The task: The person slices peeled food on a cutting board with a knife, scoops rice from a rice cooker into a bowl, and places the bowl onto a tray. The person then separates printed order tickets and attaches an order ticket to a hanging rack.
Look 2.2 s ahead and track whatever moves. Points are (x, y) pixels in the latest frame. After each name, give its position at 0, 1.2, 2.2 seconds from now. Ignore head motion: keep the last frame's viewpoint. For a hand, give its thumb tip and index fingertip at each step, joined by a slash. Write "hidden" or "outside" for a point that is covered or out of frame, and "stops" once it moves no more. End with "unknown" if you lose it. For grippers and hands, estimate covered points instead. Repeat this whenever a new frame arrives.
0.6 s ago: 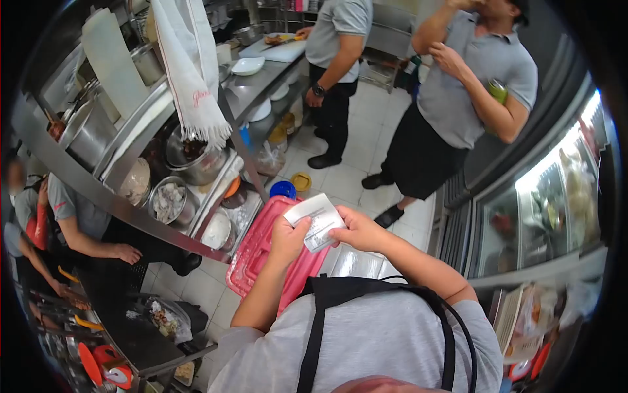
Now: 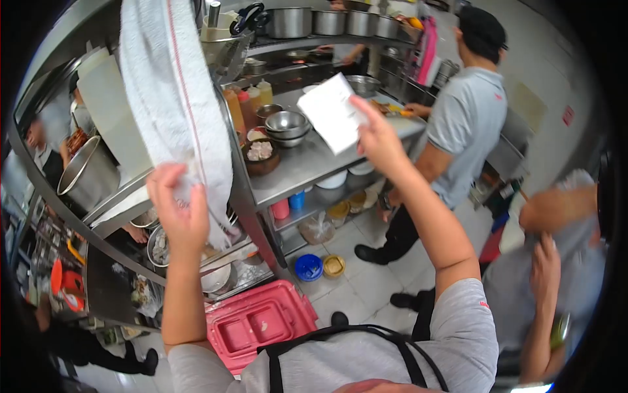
left hand: (200, 186)/(183, 168) (226, 134)/(194, 107) unknown
right hand: (360, 131)/(349, 103) (287, 12)/(288, 6) (172, 357)/(173, 359)

